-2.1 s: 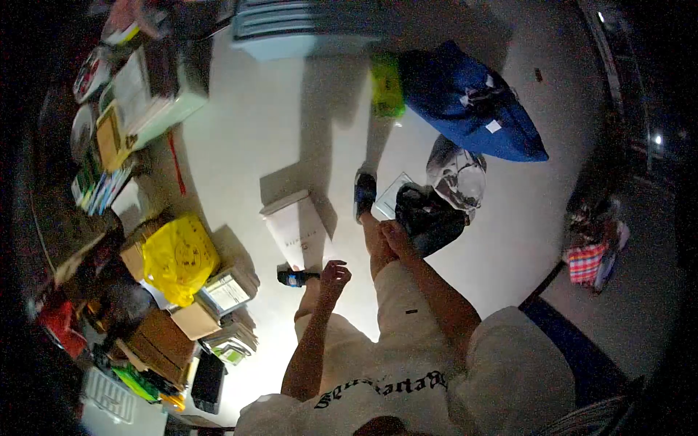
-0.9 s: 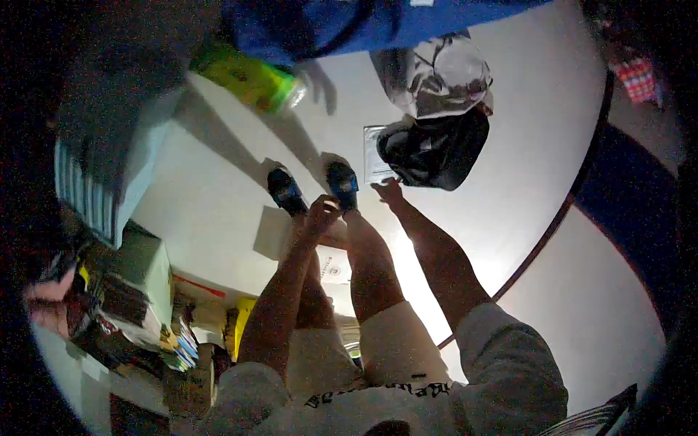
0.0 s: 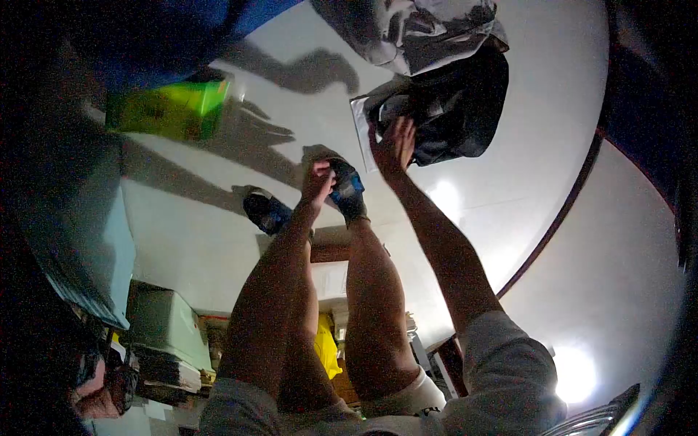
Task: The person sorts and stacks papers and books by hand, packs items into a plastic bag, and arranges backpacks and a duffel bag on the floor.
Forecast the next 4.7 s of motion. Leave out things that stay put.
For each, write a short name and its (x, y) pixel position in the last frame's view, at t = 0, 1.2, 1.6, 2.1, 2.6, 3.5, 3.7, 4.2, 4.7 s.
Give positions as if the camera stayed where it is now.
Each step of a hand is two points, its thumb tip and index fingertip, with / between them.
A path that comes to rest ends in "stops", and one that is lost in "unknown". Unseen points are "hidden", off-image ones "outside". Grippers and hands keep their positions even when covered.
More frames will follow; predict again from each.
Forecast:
light gray backpack: (420, 31) (387, 143) (368, 171) (261, 241) (227, 273) (161, 342) (102, 338) (76, 307) (79, 285)
left hand: (333, 169)/(328, 164) (334, 216)/(330, 191) (333, 256)/(326, 236) (301, 308)/(286, 296) (245, 328)/(229, 325) (240, 375)/(228, 369) (178, 387)/(167, 376) (129, 320)/(120, 312) (323, 263)/(329, 246)
right hand: (372, 127)/(401, 118) (428, 193)/(433, 184) (461, 146)/(442, 143) (324, 214)/(307, 187) (281, 238)/(263, 227) (127, 363)/(98, 327) (55, 316)/(46, 301) (66, 288)/(57, 283) (451, 217)/(457, 196)

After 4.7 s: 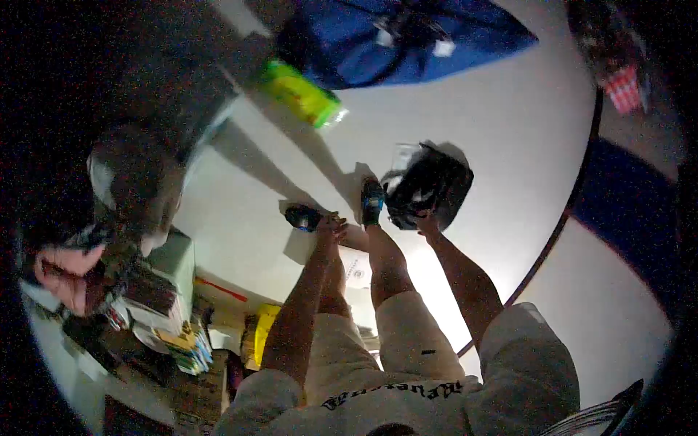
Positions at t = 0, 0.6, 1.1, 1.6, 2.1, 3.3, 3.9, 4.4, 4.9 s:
black backpack: (430, 187) (436, 188) (450, 196) (480, 205) (349, 57) (210, 45) stops
green tissue pack: (303, 94) (303, 94) (303, 94) (303, 94) (303, 94) (303, 94) (370, 73) (369, 123) (357, 281)
left hand: (330, 220)/(335, 214) (404, 203)/(401, 200) (398, 218)/(392, 214) (425, 218)/(421, 205) (321, 185)/(307, 160) (410, 182)/(407, 176) (396, 108)/(371, 106) (402, 138)/(386, 143) (385, 290)/(388, 272)
right hand: (410, 221)/(416, 211) (419, 189)/(436, 194) (460, 214)/(463, 212) (508, 252)/(515, 231) (629, 75)/outside (493, 150)/(494, 140) (398, 97)/(402, 79) (410, 134)/(399, 123) (382, 273)/(365, 246)

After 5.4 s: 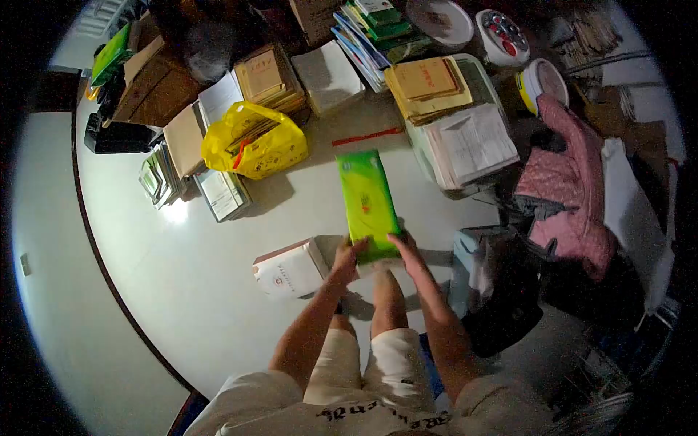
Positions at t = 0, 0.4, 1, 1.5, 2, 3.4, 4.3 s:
green tissue pack: (368, 205) (338, 96) (325, 68) (329, 78) stops
light blue lidded storage bin: (467, 267) (467, 267) (467, 267) (467, 267) hidden (438, 274) hidden
left hand: (366, 242)/(366, 236) (340, 127)/(341, 125) (325, 94)/(324, 87) (333, 137)/(336, 142) (414, 206)/(415, 208) (464, 253)/(467, 244) (413, 299)/(408, 296)
right hand: (391, 236)/(391, 231) (364, 114)/(368, 118) (341, 75)/(355, 80) (363, 149)/(369, 148) (445, 252)/(439, 248) (459, 305)/(456, 299) (434, 340)/(434, 341)

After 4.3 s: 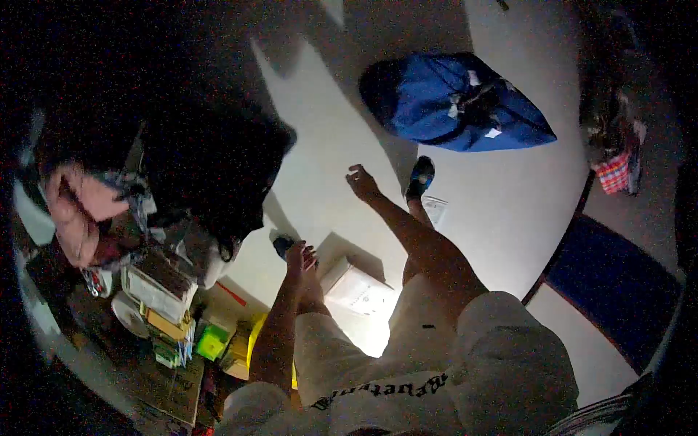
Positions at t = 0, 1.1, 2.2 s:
blue duffel bag: (464, 104) (424, 136) (349, 129)
left hand: (301, 243)/(304, 240) (428, 144)/(442, 152) (389, 106)/(389, 98)
right hand: (345, 179)/(349, 171) (434, 177)/(430, 170) (397, 129)/(395, 126)

